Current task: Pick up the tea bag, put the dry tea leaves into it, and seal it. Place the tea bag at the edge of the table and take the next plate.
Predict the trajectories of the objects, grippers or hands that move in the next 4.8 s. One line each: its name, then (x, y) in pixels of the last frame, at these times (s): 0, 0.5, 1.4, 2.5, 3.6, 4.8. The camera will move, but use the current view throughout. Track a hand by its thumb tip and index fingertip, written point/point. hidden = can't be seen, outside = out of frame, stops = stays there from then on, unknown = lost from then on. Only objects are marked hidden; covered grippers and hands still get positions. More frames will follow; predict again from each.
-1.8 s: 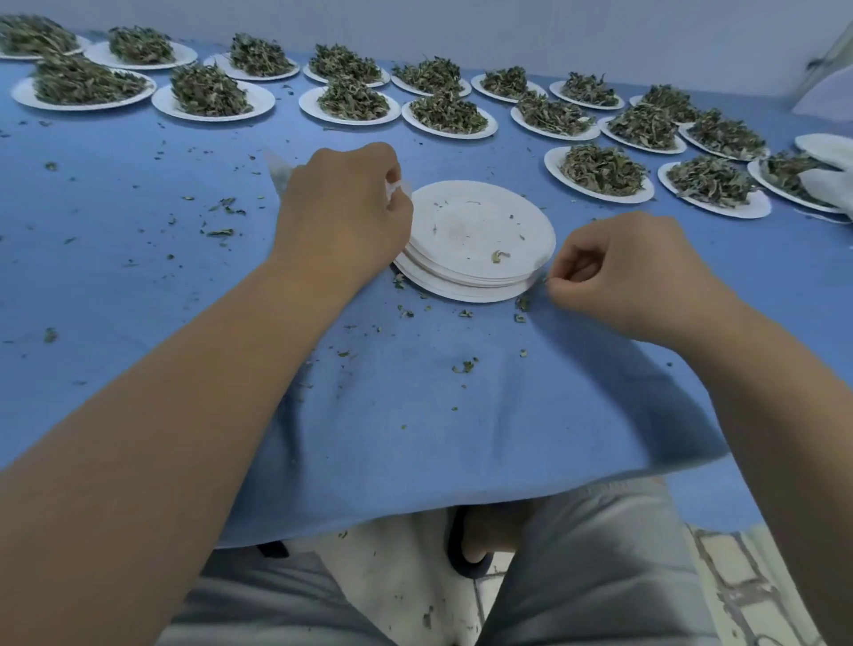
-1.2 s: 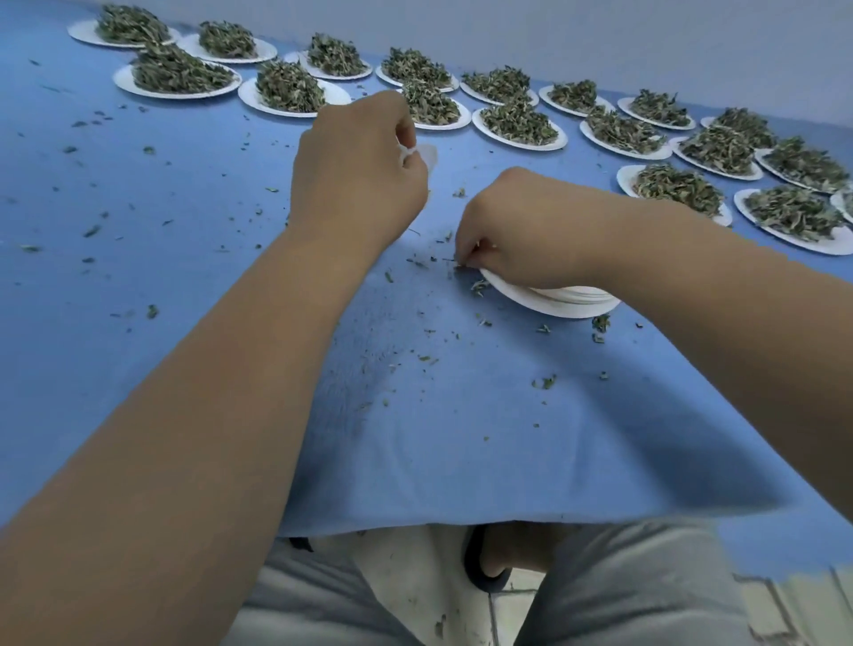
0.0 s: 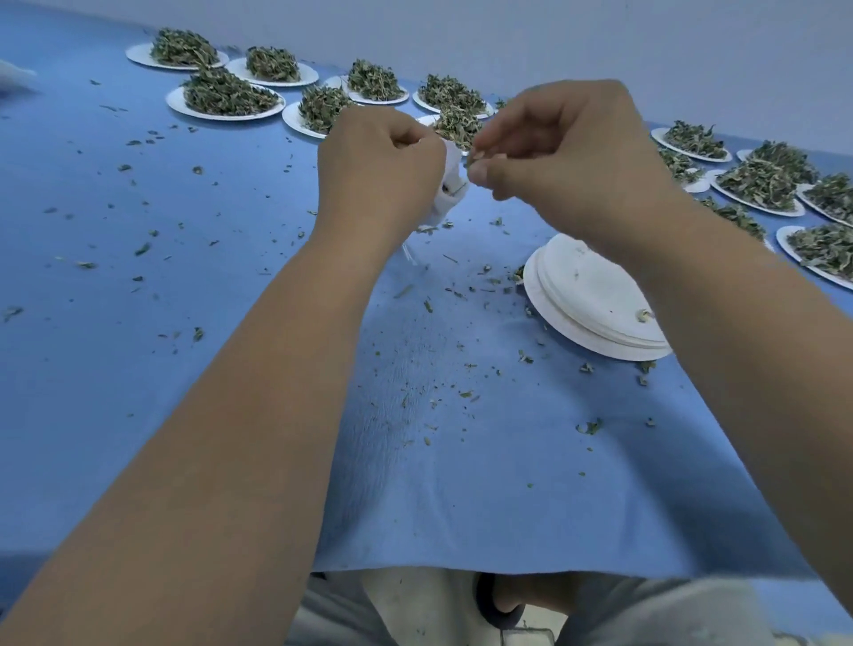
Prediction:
white filter tea bag: (448, 184) (418, 142) outside (75, 47) stops
white paper plate: (454, 134) (454, 134) (454, 134) (465, 147) (594, 250) (588, 302)
bunch of dry tea leaves: (456, 127) (456, 127) (456, 127) (464, 137) (609, 234) hidden
left hand: (417, 149)/(431, 167) (401, 134)/(404, 163) outside (313, 103)/(326, 105) (537, 229)/(538, 221) outside
right hand: (476, 175)/(479, 157) (424, 188)/(388, 181) outside/(3, 0) (444, 87)/(440, 96) (667, 215)/(647, 214) outside

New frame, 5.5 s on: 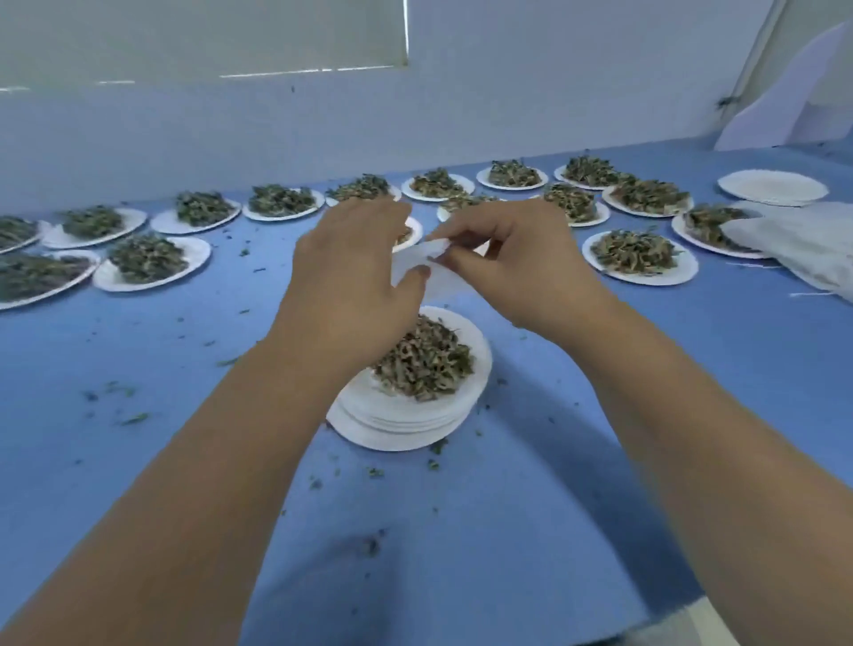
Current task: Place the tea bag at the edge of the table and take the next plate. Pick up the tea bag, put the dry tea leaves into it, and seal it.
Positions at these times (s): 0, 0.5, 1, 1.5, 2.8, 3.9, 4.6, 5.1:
white filter tea bag: (420, 262) (244, 274) (273, 310) (313, 333) (338, 312) (343, 330) (326, 300) (343, 310)
bunch of dry tea leaves: (422, 357) (422, 357) (422, 357) (408, 359) (397, 348) (382, 356) stops
left hand: (417, 259)/(414, 219) (260, 266)/(244, 285) (293, 336)/(276, 267) (306, 351)/(300, 335) (334, 305)/(328, 286) (335, 319)/(342, 299) (315, 330)/(338, 313) (341, 319)/(331, 289)
right hand: (447, 250)/(432, 248) (276, 272)/(273, 265) (272, 345)/(258, 349) (392, 375)/(367, 343) (349, 312)/(363, 297) (356, 313)/(337, 306) (364, 295)/(364, 277) (374, 324)/(368, 318)

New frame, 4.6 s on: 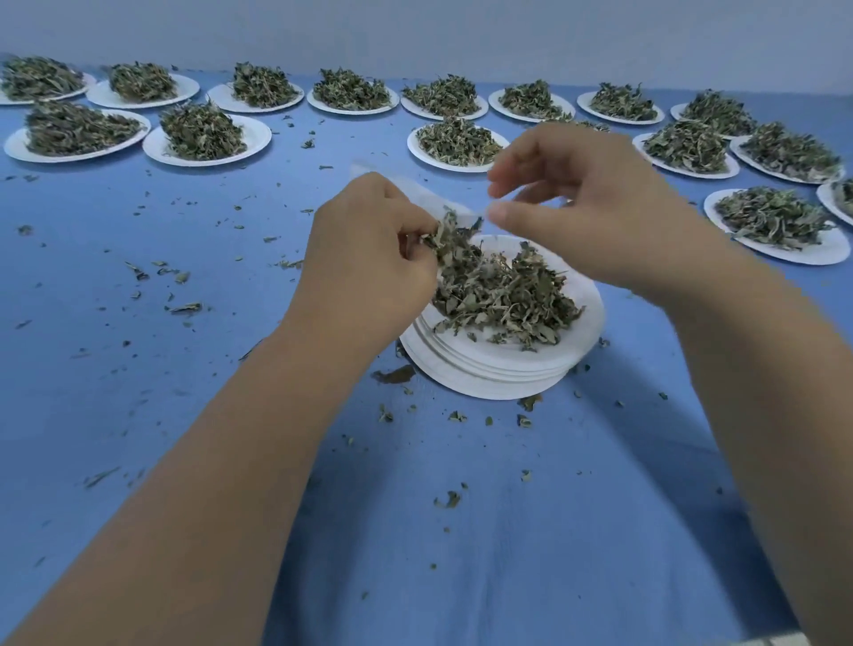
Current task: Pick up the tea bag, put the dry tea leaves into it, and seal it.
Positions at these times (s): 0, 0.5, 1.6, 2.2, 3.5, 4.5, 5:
white filter tea bag: (429, 206) (450, 222) (445, 201) (450, 207) (432, 237) (440, 228) (442, 224)
bunch of dry tea leaves: (500, 290) (497, 284) (490, 285) (492, 305) (466, 287) (469, 295) (474, 311)
left hand: (410, 241)/(438, 226) (444, 233)/(441, 193) (431, 228)/(436, 216) (437, 226)/(441, 214) (418, 234)/(433, 220) (411, 211)/(418, 211) (425, 215)/(436, 215)
right hand: (488, 205)/(489, 182) (491, 245)/(487, 236) (453, 232)/(462, 209) (461, 213)/(465, 203) (454, 241)/(461, 223) (453, 239)/(440, 191) (447, 212)/(441, 221)

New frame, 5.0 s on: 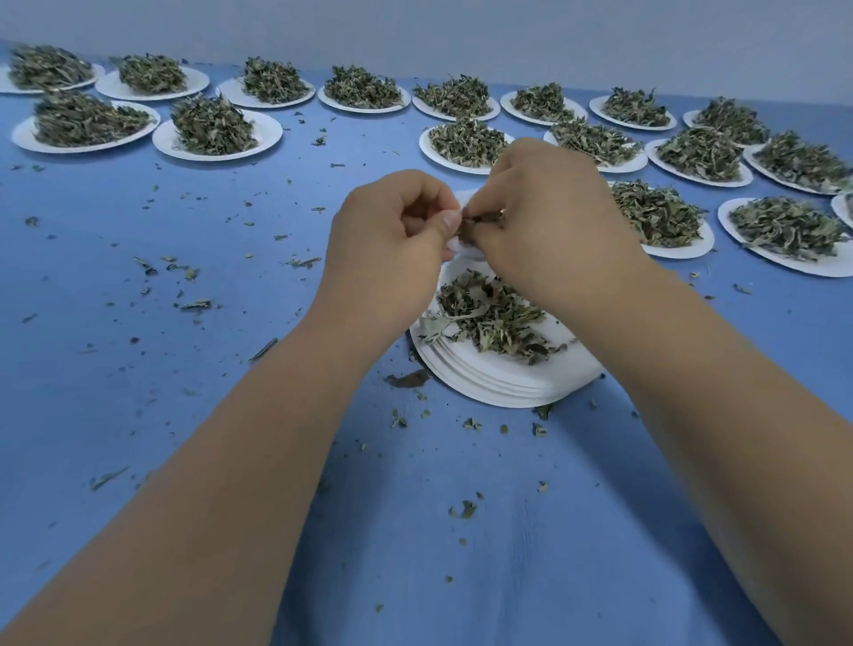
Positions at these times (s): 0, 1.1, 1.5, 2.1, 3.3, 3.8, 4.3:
bunch of dry tea leaves: (490, 316) (489, 314) (488, 243) (460, 227) (448, 223) (453, 236) (449, 238)
left hand: (443, 216)/(455, 217) (422, 210)/(430, 210) (445, 220)/(458, 221) (435, 225)/(448, 218) (417, 204)/(427, 204) (433, 226)/(444, 225) (430, 223)/(439, 222)
right hand: (465, 214)/(458, 223) (470, 330)/(444, 288) (499, 235)/(486, 242) (483, 252)/(460, 216) (475, 200)/(467, 191) (507, 320)/(474, 270) (486, 271)/(480, 266)

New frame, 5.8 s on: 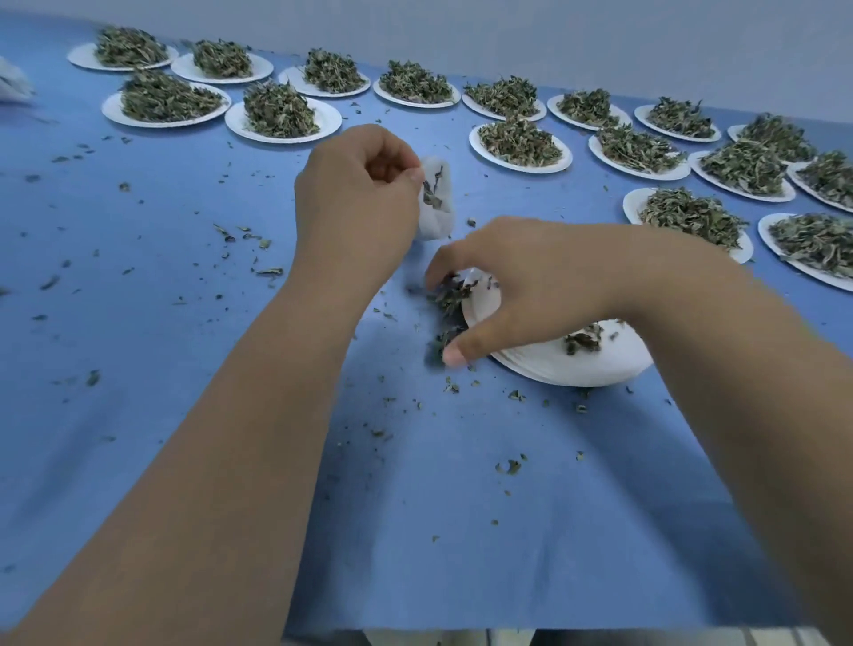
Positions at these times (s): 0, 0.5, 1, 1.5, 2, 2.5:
white filter tea bag: (435, 200) (401, 217) (376, 228) (233, 170) outside outside
bunch of dry tea leaves: (433, 193) (401, 208) (248, 133) (121, 71) (16, 19) hidden
left hand: (414, 176)/(422, 174) (377, 190)/(389, 187) (371, 187)/(374, 191) (220, 137)/(219, 132) outside outside
right hand: (448, 359)/(433, 304) (431, 244)/(424, 243) (397, 207)/(379, 196) (256, 157)/(244, 159) (35, 35)/(28, 47) outside

